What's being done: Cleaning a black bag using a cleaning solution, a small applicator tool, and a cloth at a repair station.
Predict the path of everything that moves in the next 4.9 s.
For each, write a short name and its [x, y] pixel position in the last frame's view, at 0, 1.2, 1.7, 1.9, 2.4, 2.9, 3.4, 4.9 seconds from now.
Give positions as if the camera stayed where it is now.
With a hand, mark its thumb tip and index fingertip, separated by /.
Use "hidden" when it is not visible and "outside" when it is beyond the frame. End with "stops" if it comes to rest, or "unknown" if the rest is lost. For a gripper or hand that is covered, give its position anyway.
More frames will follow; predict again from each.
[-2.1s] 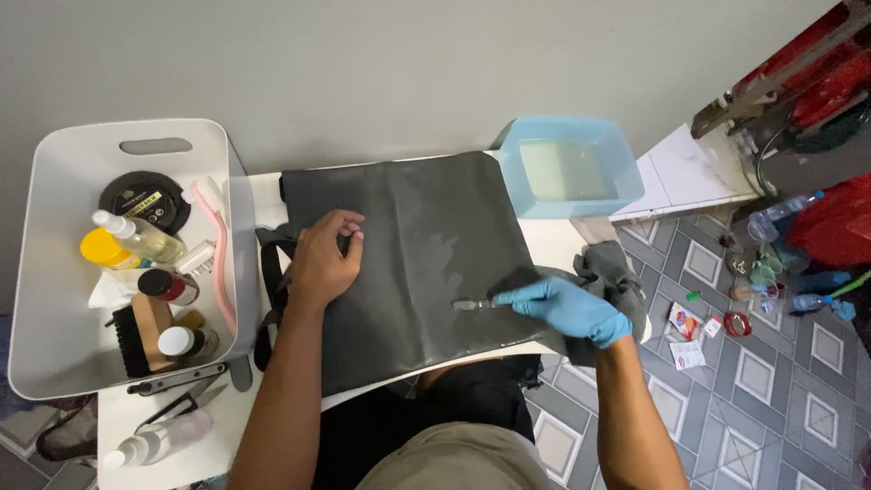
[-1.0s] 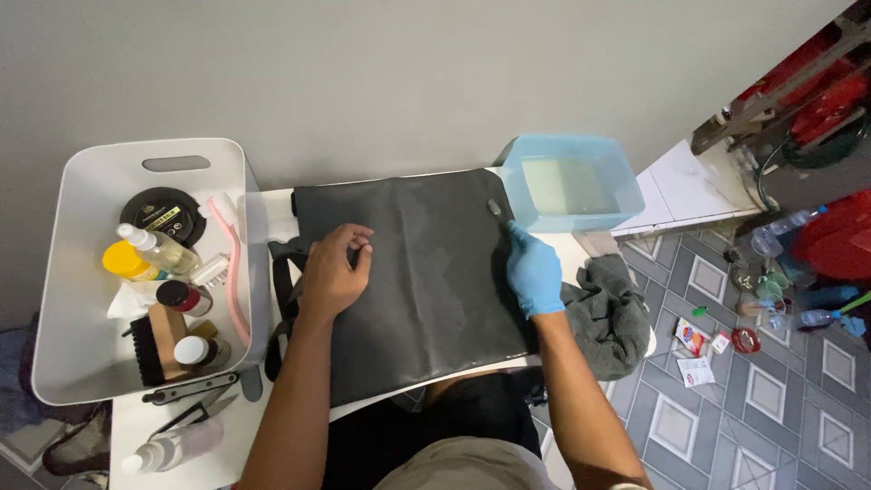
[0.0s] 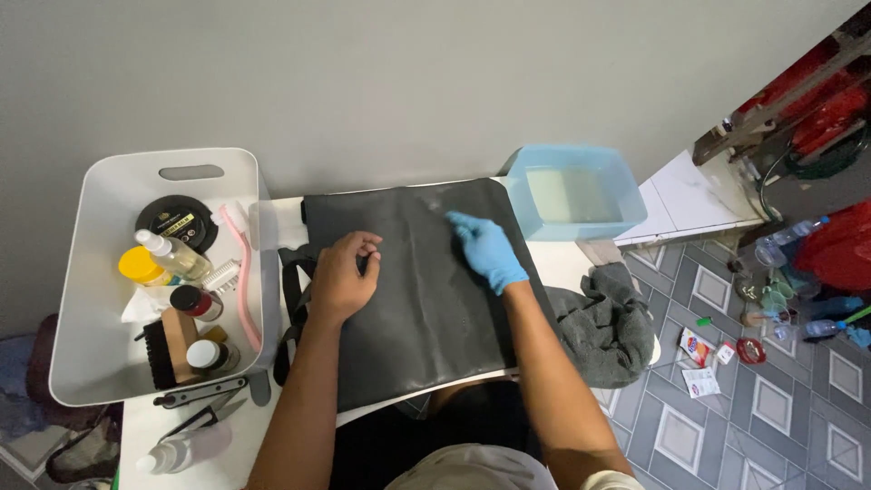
clear gray toothbrush: [452, 219] [451, 269] [474, 259] [482, 265] [458, 337] [532, 254] [569, 192] [527, 366]
right hand: [456, 228]/[446, 214] [468, 279]/[454, 268] [483, 279]/[467, 267] [499, 282]/[483, 268] [480, 344]/[457, 331] [544, 268]/[535, 256] [577, 195]/[573, 188] [536, 377]/[523, 364]

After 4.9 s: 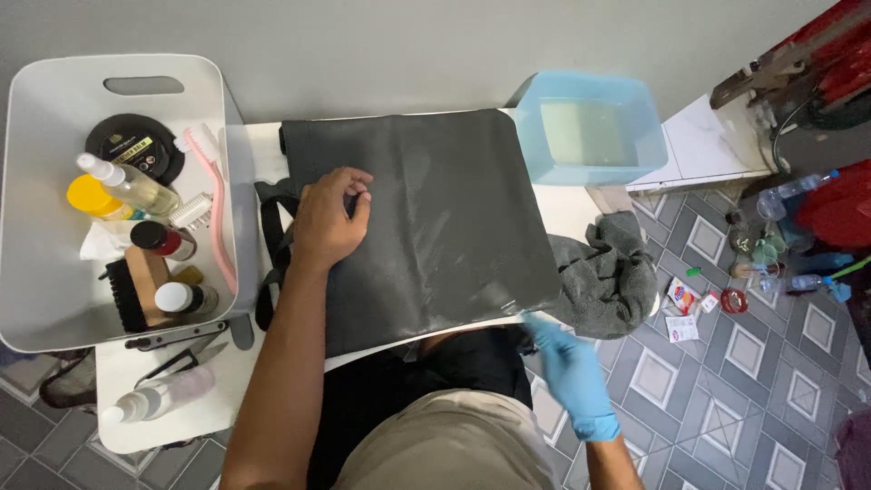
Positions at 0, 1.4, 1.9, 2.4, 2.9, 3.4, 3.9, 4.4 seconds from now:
clear gray toothbrush: [525, 320] [457, 259] [453, 157] [390, 167] [361, 194] [362, 193] hidden hidden
gray microfiber cloth: [604, 276] [604, 276] [604, 276] [606, 276] [607, 276] [607, 276] [264, 265] [253, 263]
left hand: [364, 196]/[371, 184] [365, 194]/[370, 180] [362, 195]/[369, 181] [369, 180]/[377, 177] [359, 173]/[375, 184] [359, 176]/[377, 176] [357, 204]/[361, 192] [320, 209]/[314, 208]
right hand: [534, 332]/[521, 317] [476, 257]/[458, 256] [462, 165]/[452, 156] [411, 190]/[394, 159] [533, 223]/[553, 193] [648, 262]/[651, 243] [352, 216]/[368, 149] [379, 189]/[387, 161]

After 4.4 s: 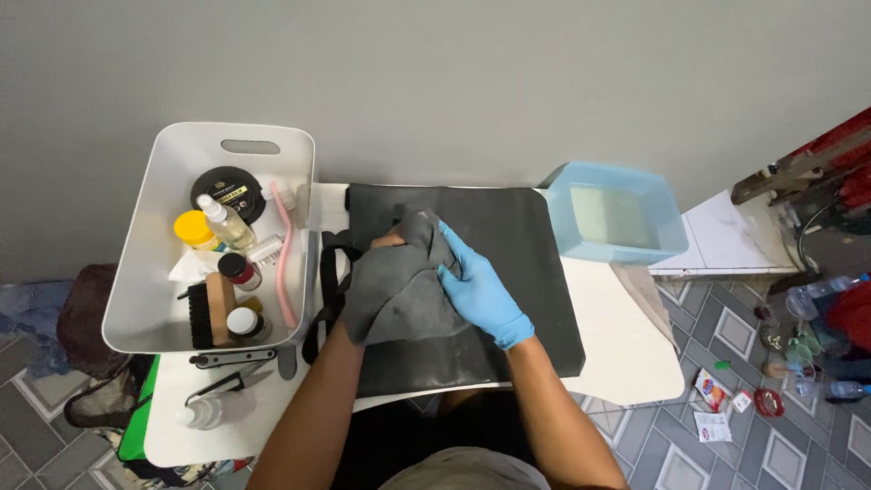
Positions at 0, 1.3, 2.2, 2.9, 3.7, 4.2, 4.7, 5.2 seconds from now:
clear gray toothbrush: hidden [384, 216] [415, 225] stops
gray microfiber cloth: [403, 283] [500, 268] [517, 210] [493, 335] [517, 217] [541, 348] [509, 286] [488, 207]
left hand: [371, 259]/[366, 258] [381, 215]/[394, 215] [414, 231]/[422, 230] stops
right hand: [440, 246]/[448, 223] [512, 267]/[530, 239] [494, 238]/[496, 203] [459, 374]/[468, 327] [500, 237]/[505, 210] [537, 375]/[519, 345] [497, 336]/[495, 291] [488, 217]/[490, 194]

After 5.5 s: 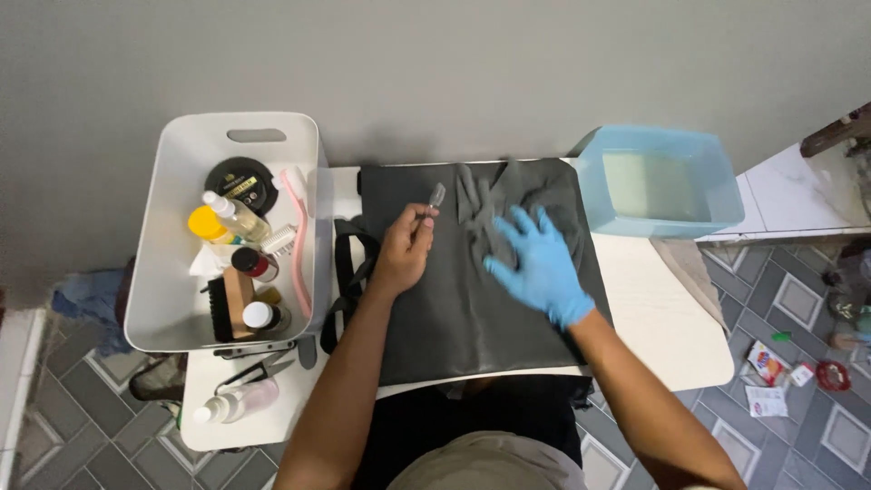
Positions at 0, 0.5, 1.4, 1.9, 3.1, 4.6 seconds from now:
clear gray toothbrush: [426, 214] [426, 214] [424, 213] [426, 212] [444, 241] [794, 398]
gray microfiber cloth: [517, 225] [497, 221] [502, 303] [525, 200] [651, 314] [861, 474]
left hand: [425, 221]/[436, 218] [425, 221]/[435, 218] [425, 220]/[435, 216] [423, 219]/[434, 215] [463, 250]/[459, 253] [816, 437]/[799, 416]
right hand: [487, 263]/[493, 223] [486, 256]/[482, 223] [481, 341]/[466, 306] [510, 214]/[522, 184] [678, 309]/[729, 278] outside

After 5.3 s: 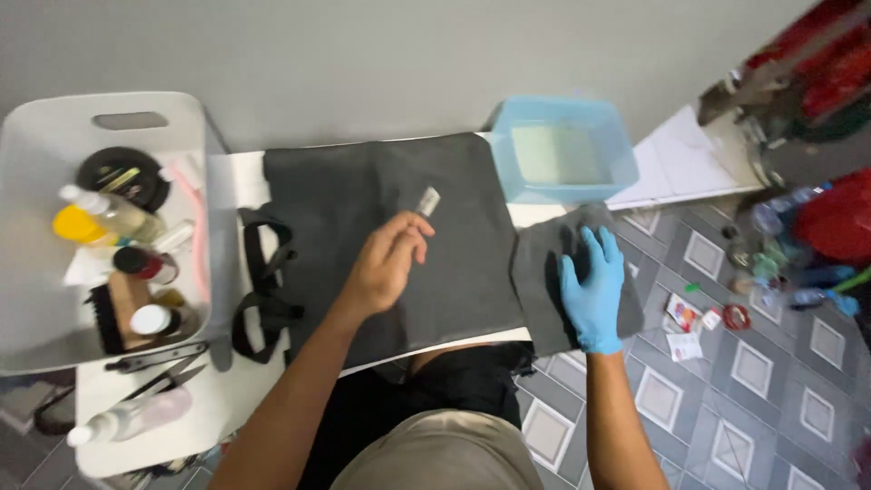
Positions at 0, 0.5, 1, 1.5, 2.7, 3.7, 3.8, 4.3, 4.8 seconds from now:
clear gray toothbrush: [412, 225] [422, 249] [415, 264] [425, 257] [421, 251] [458, 214] [518, 173] [559, 137] [413, 177]
gray microfiber cloth: [572, 279] [534, 283] stops
left hand: [410, 231]/[427, 235] [415, 244]/[427, 251] [325, 299]/[297, 275] [308, 262]/[254, 244] [317, 256]/[277, 249] [277, 244]/[283, 235] [282, 240]/[281, 232] stops
right hand: [564, 257]/[584, 230] [414, 270]/[407, 276] [407, 270]/[396, 271] [416, 269]/[399, 270] [415, 262]/[398, 263] [471, 234]/[457, 212] [526, 191]/[516, 171] [564, 141]/[562, 135] [425, 189]/[414, 178]

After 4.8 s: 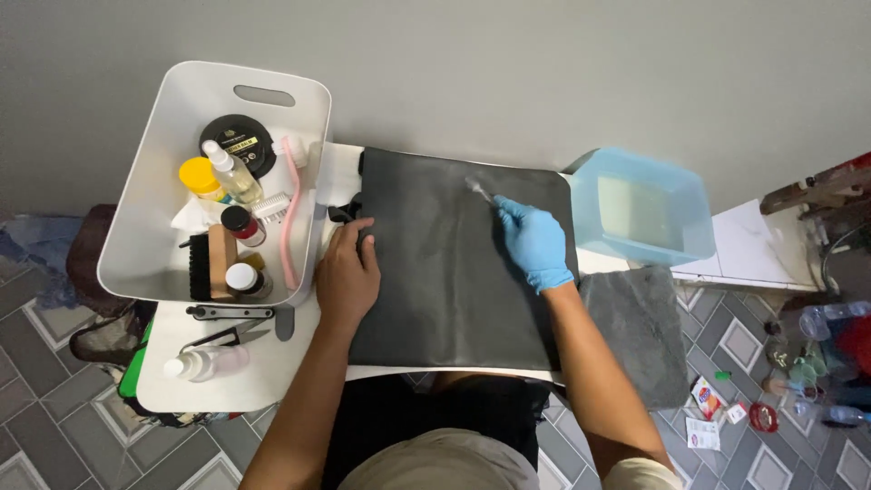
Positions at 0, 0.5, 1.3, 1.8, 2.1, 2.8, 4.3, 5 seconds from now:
clear gray toothbrush: [494, 203] [446, 258] [483, 188] [454, 193] [454, 194] [581, 171] [428, 185] [406, 172]
right hand: [504, 216]/[495, 204] [457, 261]/[441, 252] [487, 201]/[482, 191] [456, 204]/[449, 193] [459, 205]/[451, 193] [597, 186]/[589, 174] [432, 197]/[429, 186] [416, 190]/[406, 169]

